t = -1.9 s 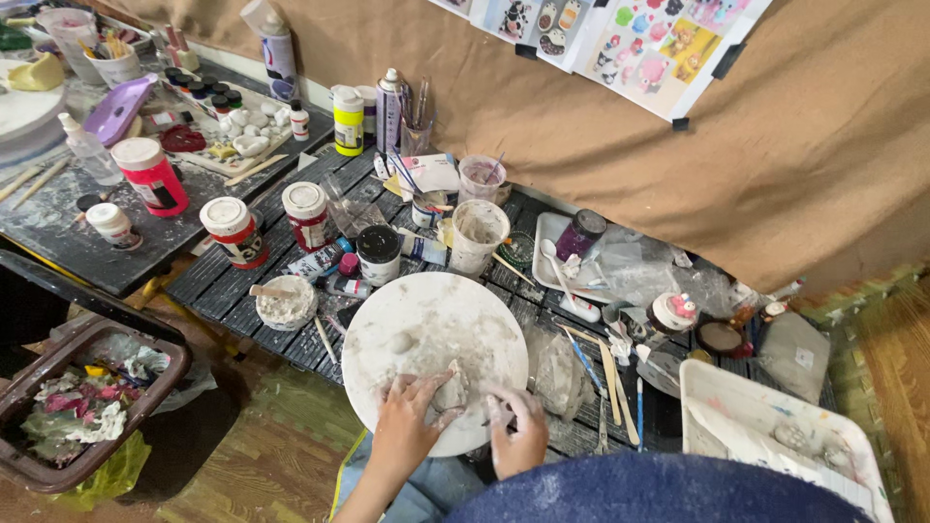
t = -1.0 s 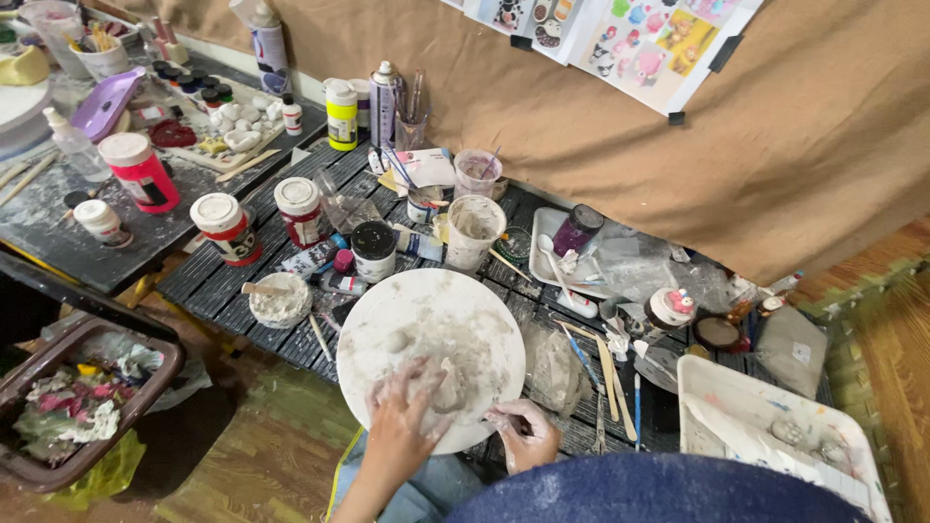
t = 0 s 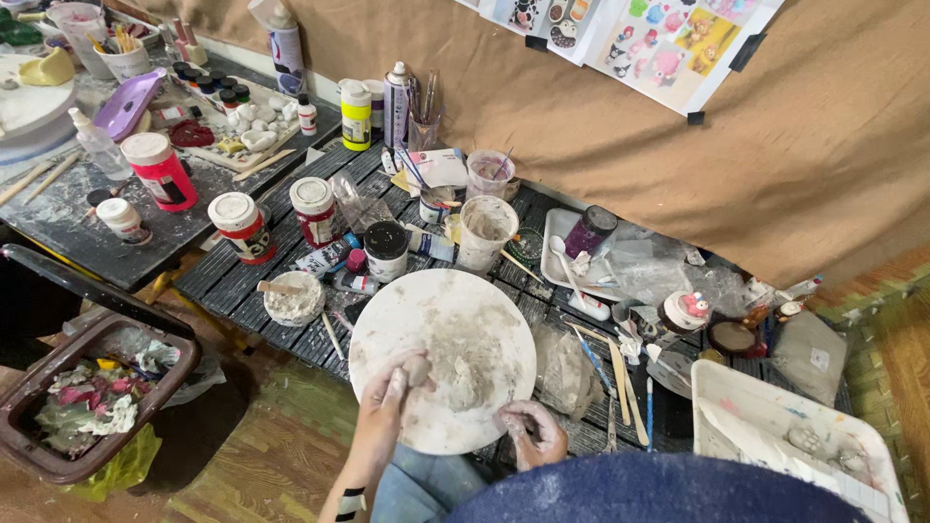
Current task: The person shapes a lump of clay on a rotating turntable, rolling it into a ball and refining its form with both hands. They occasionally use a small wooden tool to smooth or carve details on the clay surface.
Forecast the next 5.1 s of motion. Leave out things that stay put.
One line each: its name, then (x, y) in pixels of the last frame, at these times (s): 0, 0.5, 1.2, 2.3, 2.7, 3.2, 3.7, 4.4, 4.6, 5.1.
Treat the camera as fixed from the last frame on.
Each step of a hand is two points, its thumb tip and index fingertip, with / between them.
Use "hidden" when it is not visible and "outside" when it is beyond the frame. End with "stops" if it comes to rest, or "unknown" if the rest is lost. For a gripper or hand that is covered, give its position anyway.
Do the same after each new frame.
small egg-shaped clay ball: (416, 369) (419, 376) (415, 382) (405, 367) (401, 361) stops
left hand: (406, 371)/(423, 352) (406, 371)/(433, 360) (394, 372)/(433, 371) (409, 386)/(408, 345) (404, 381)/(399, 335) (426, 387)/(423, 353) (453, 412)/(452, 397) (435, 406)/(434, 392) (436, 408)/(437, 395) (453, 417)/(447, 373)
right hand: (514, 415)/(510, 406) (541, 413)/(538, 406) (515, 419)/(519, 413) (516, 416)/(514, 406) (515, 415)/(513, 401) (503, 421)/(503, 406) (512, 419)/(507, 416) (506, 419)/(506, 406) (495, 423)/(502, 420) (488, 409)/(494, 397)

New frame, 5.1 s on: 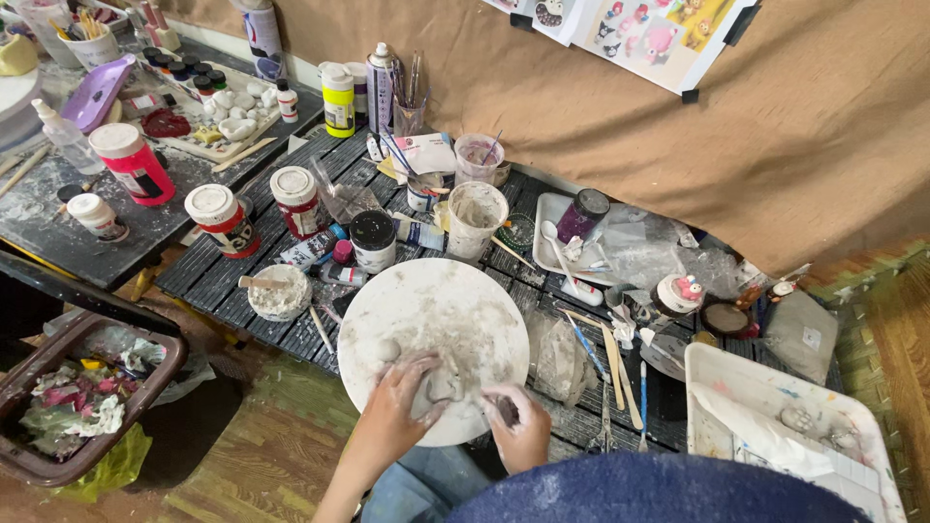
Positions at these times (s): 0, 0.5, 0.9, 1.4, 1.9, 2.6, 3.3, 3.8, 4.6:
rough gray clay lump: (440, 382) (439, 389) (436, 390) (422, 392) (424, 395) (481, 396) (492, 393) (489, 386) (463, 390)
left hand: (446, 407)/(439, 364) (439, 411)/(438, 368) (440, 408)/(430, 370) (446, 431)/(422, 366) (444, 431)/(422, 364) (482, 419)/(471, 379) (483, 383)/(474, 379) (431, 370)/(433, 359) (442, 369)/(440, 365)
right hand: (482, 398)/(487, 386) (441, 395)/(447, 365) (438, 393)/(451, 374) (429, 375)/(438, 350) (421, 374)/(425, 364) (505, 370)/(504, 355) (515, 374)/(503, 376) (470, 384)/(485, 360) (444, 393)/(463, 371)

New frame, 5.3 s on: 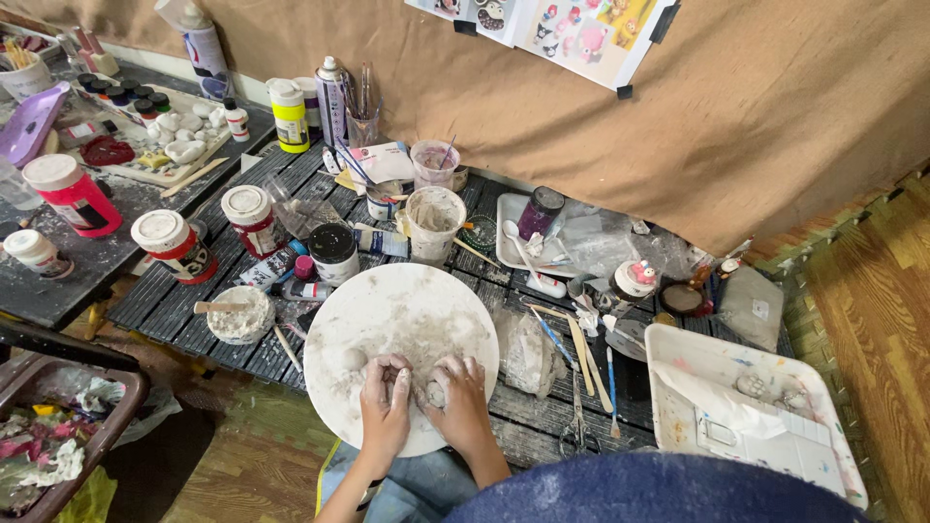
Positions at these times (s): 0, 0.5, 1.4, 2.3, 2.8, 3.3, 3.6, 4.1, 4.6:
rough gray clay lump: (434, 392) (416, 399) (446, 389) (423, 401) (428, 399) (426, 396) (437, 357) (437, 333) (437, 333)
left hand: (405, 373)/(406, 369) (386, 381)/(386, 371) (417, 376)/(416, 367) (419, 373)/(416, 363) (438, 422)/(431, 375) (445, 412)/(435, 376) (453, 366)/(449, 341) (462, 400)/(461, 376) (450, 409)/(458, 388)
right hand: (419, 397)/(432, 374) (402, 404)/(414, 387) (445, 396)/(450, 367) (435, 401)/(433, 380) (443, 396)/(442, 387) (467, 388)/(473, 384) (484, 397)/(482, 389) (485, 400)/(487, 395) (474, 399)/(468, 391)

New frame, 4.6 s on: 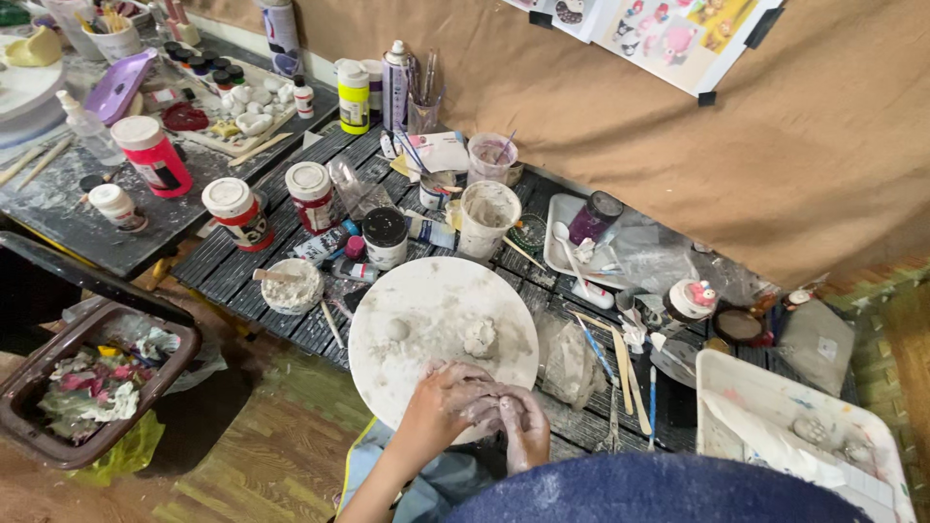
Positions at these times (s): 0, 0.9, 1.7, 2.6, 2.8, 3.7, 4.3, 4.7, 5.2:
small egg-shaped clay ball: (397, 330) (397, 330) (406, 347) (421, 363) (424, 367) (430, 353) (430, 359) (429, 361) (439, 367)
left hand: (483, 412)/(494, 392) (480, 399)/(472, 355) (413, 361)/(398, 336) (426, 363)/(434, 346) (429, 365)/(438, 344) (441, 372)/(433, 328) (412, 357)/(445, 346) (411, 357)/(448, 350) (425, 360)/(455, 357)
right hand: (505, 404)/(500, 394) (487, 404)/(488, 385) (521, 421)/(528, 408) (519, 411)/(516, 401) (518, 413)/(517, 398) (525, 404)/(517, 398) (527, 411)/(521, 406) (533, 408)/(533, 390) (528, 415)/(525, 404)

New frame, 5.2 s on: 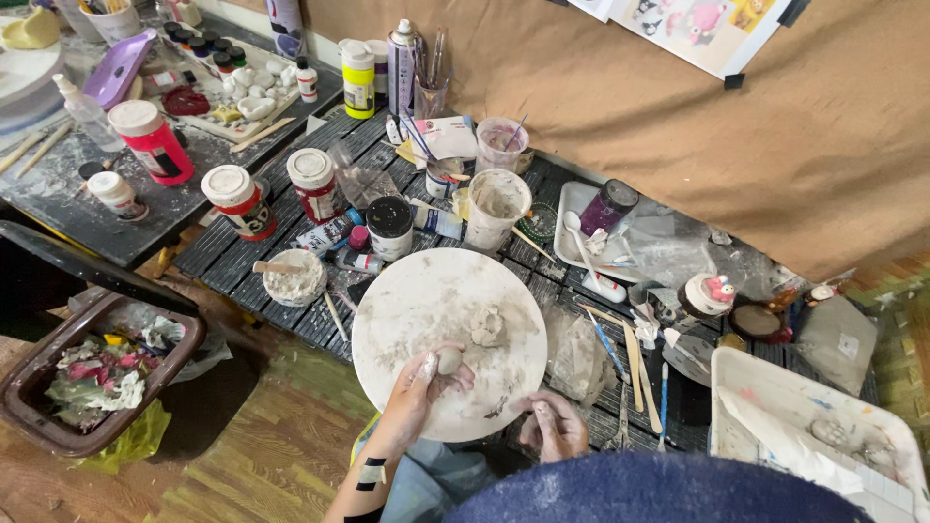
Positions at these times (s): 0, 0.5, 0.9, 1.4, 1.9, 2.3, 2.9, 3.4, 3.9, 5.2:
small egg-shaped clay ball: (448, 360) (454, 360) (459, 364) (458, 365) (458, 365) (453, 364) (454, 363) (458, 365) (458, 365) (471, 373)
left hand: (433, 352)/(464, 349) (440, 352)/(471, 351) (450, 358)/(476, 354) (448, 359)/(475, 355) (446, 357)/(476, 355) (440, 355)/(472, 353) (441, 356)/(473, 353) (445, 358)/(475, 355) (450, 364)/(476, 356) (472, 387)/(479, 357)
right hand: (538, 407)/(535, 396) (536, 401)/(528, 391) (516, 407)/(513, 391) (516, 409)/(523, 395) (532, 410)/(536, 399) (545, 408)/(525, 418) (518, 385)/(509, 374) (484, 394)/(500, 388) (497, 395)/(493, 381) (491, 397)/(493, 381)

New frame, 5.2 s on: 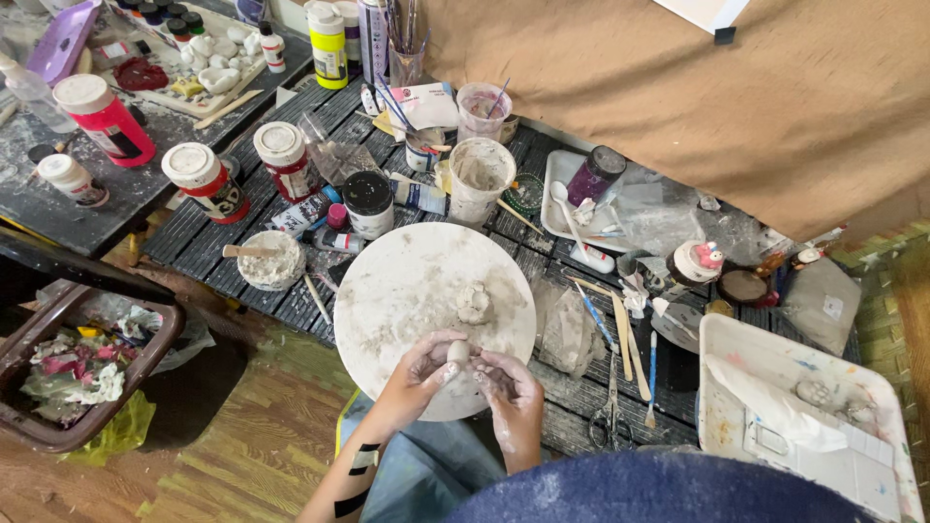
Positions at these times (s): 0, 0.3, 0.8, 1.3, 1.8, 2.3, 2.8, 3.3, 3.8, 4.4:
right hand: (480, 377)/(481, 361) (480, 376)/(482, 361) (477, 379)/(481, 360) (477, 384)/(482, 368) (492, 369)/(492, 352) (471, 398)/(478, 360) (481, 398)/(494, 358) (477, 393)/(487, 354) (494, 383)/(495, 367) (490, 379)/(488, 370)

